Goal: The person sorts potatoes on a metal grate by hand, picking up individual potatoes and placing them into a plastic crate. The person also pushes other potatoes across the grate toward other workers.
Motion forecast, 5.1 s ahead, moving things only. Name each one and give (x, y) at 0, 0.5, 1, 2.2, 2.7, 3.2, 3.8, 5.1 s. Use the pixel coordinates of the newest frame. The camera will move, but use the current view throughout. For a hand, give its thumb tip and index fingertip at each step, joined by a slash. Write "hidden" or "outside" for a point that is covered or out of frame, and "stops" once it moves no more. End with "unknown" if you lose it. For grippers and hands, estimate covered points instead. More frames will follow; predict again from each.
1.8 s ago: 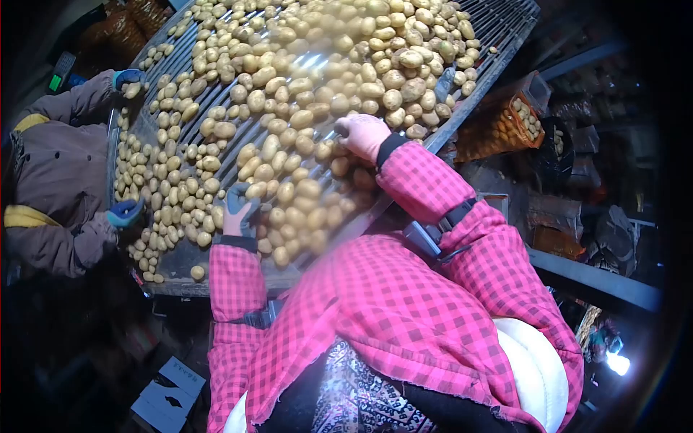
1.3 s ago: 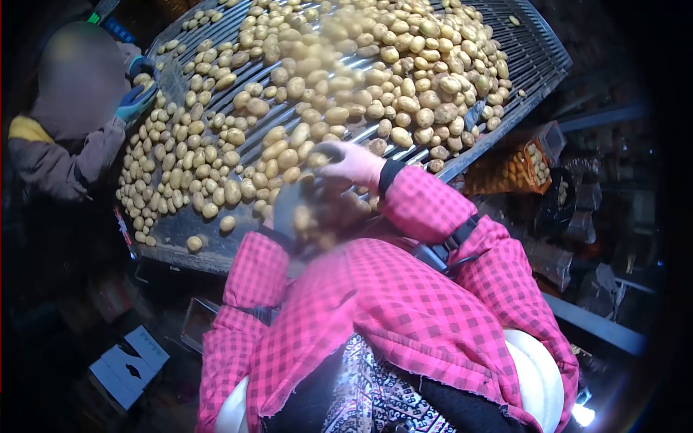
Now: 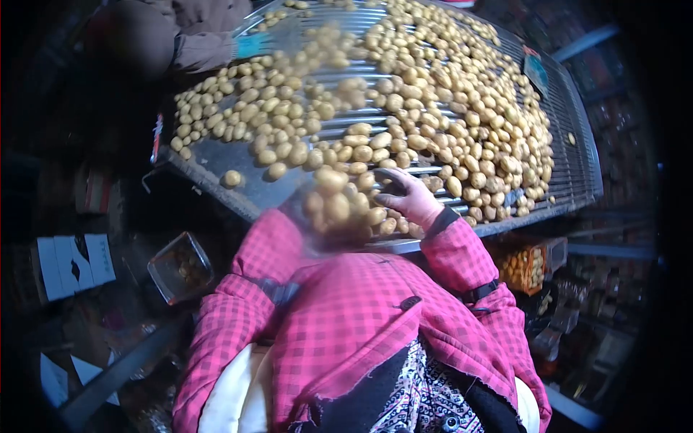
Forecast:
handful of yellow potatoes: (328, 198) (183, 257) hidden hidden hidden hidden hidden hidden
left hand: (314, 197)/(326, 189) (170, 249)/(172, 251) (316, 140)/(310, 121) (361, 149)/(360, 133) (356, 153)/(355, 136) (357, 151)/(357, 134) (355, 153)/(354, 136) (376, 178)/(380, 155)
right hand: (378, 199)/(379, 174) (430, 196)/(430, 184) (430, 212)/(436, 196) (444, 122)/(441, 116) (449, 82)/(435, 70) (433, 154)/(423, 138) (414, 93)/(414, 86) (430, 198)/(428, 182)

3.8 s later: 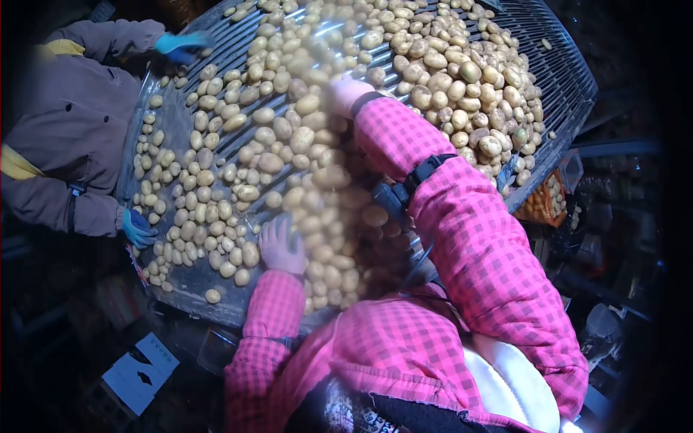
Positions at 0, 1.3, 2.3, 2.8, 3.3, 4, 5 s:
pair of pale potatoes: hidden (314, 267) (221, 368) hidden hidden hidden hidden
oblong yellow potato: hidden hidden hidden (423, 246) (453, 285) (426, 282) (175, 320)
large tan potato: hidden hidden hidden hidden hidden (447, 274) (432, 253)
left hand: (299, 234)/(289, 216) (326, 272)/(319, 244) (218, 363)/(213, 366) (226, 252)/(216, 236) (350, 235)/(357, 219) (414, 274)/(419, 248) (166, 323)/(173, 310)
right hand: (336, 106)/(333, 94) (398, 254)/(390, 236) (324, 278)/(309, 261) (429, 247)/(418, 232) (453, 291)/(444, 277) (462, 277)/(438, 264) (439, 258)/(425, 247)

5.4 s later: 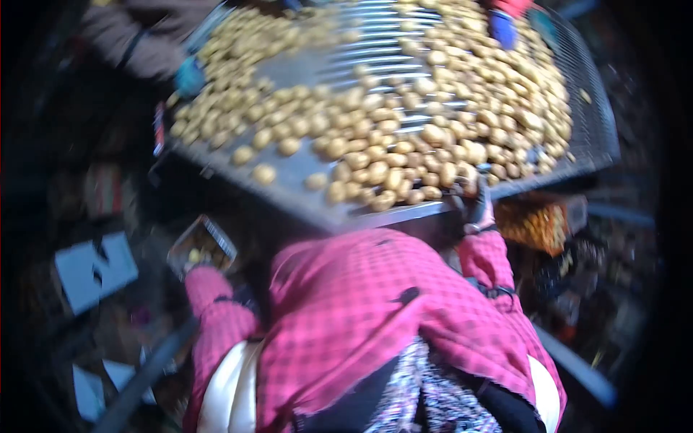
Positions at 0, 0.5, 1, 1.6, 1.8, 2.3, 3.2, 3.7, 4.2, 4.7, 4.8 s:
large tan potato: (467, 176) (472, 183) (525, 223) (572, 250) hidden hidden hidden hidden hidden hidden hidden
pair of brown and yellow potatoes: hidden hidden hidden hidden hidden hidden hidden (467, 153) (417, 141) (185, 240) (189, 249)
left hand: (176, 252)/(181, 253) (288, 97)/(286, 87) (440, 137)/(434, 113) (390, 118)/(386, 114) (450, 134)/(432, 117) (448, 131)/(437, 118) (435, 132)/(427, 114) (474, 131)/(472, 127) (380, 102)/(418, 118) (171, 251)/(179, 236) (177, 252)/(184, 246)
right hand: (481, 178)/(466, 173) (488, 184)/(474, 179) (530, 223)/(528, 218) (569, 251)/(565, 247) (564, 228)/(561, 224) (548, 134)/(555, 125) (506, 141)/(506, 137) (492, 137)/(485, 125) (454, 111)/(438, 101) (482, 149)/(478, 142) (486, 153)/(486, 145)

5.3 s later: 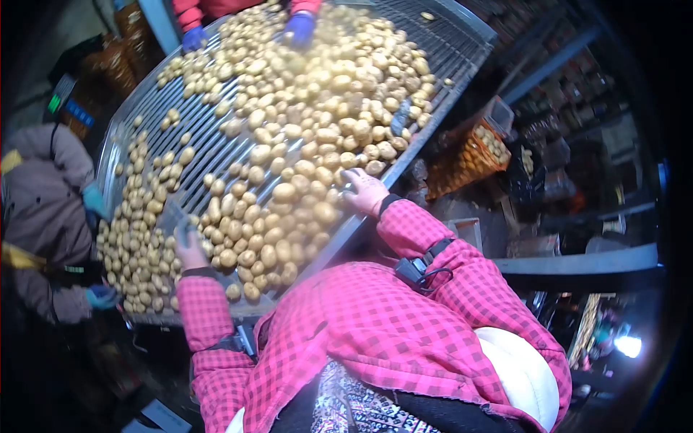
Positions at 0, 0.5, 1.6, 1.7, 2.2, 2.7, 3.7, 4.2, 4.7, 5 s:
pale yellow-green potato: hidden hidden (241, 135) (241, 135) (241, 135) (241, 135) (187, 216) (166, 259) hidden hidden
left hand: (191, 231)/(187, 221) (289, 205)/(276, 178) (246, 175)/(232, 158) (240, 188)/(223, 170) (233, 189)/(218, 175) (286, 199)/(279, 179) (279, 139)/(279, 127) (152, 265)/(167, 252) (176, 387)/(177, 381) (189, 231)/(185, 223)
right hand: (346, 194)/(345, 172) (367, 129)/(377, 105) (286, 184)/(268, 159) (285, 159)/(275, 146) (302, 127)/(293, 114) (321, 165)/(309, 150) (357, 159)/(362, 138) (356, 161)/(359, 140) (355, 164)/(359, 141) (356, 169)/(358, 146)

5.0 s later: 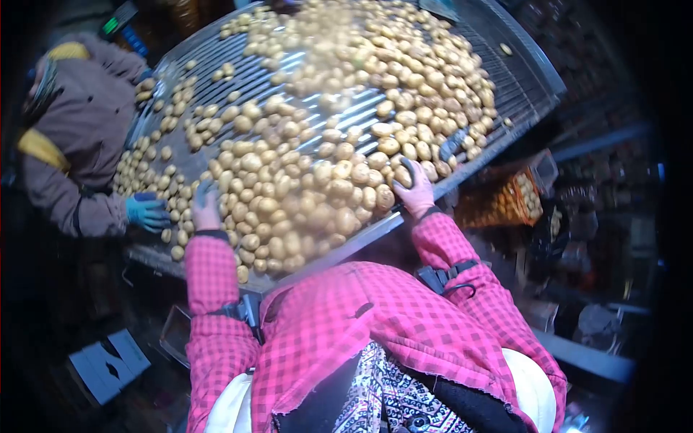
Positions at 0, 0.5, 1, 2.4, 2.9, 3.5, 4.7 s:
large round potato: (403, 175) (408, 174) (439, 185) (506, 211) hidden hidden hidden
left hand: (210, 190)/(208, 180) (353, 183)/(352, 162) (339, 111)/(337, 95) (404, 142)/(412, 117) (406, 141)/(410, 118) (375, 160)/(374, 140) (354, 171)/(357, 147)
right hand: (394, 182)/(403, 159) (400, 181)/(408, 159) (454, 172)/(439, 178) (518, 213)/(517, 207) (517, 195)/(512, 188) (442, 136)/(441, 132) (497, 206)/(499, 207)

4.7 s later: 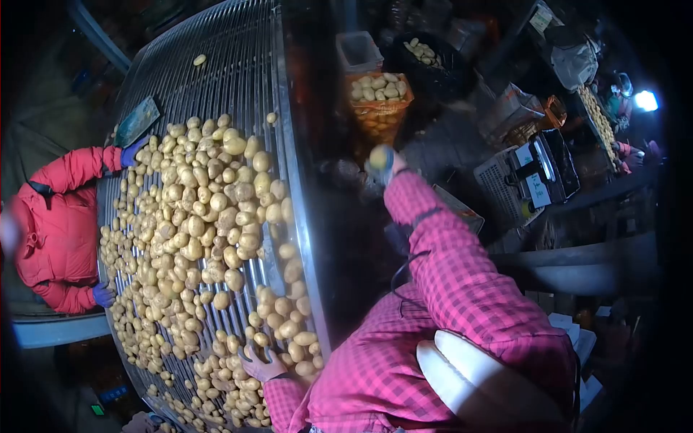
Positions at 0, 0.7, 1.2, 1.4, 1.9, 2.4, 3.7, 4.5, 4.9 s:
left hand: (271, 351)/(249, 343) (270, 350)/(252, 344) (267, 350)/(250, 343) (265, 350)/(248, 343) (262, 351)/(247, 345) (239, 400)/(236, 384) outside (290, 396)/(276, 390) (256, 372)/(240, 367)
right hand: (368, 164)/(372, 160) (232, 206)/(227, 199) (212, 316)/(203, 305) (161, 299)/(151, 291) (207, 309)/(198, 296) (216, 343)/(209, 332) (236, 292)/(231, 280) (265, 292)/(256, 262) (274, 294)/(268, 283)

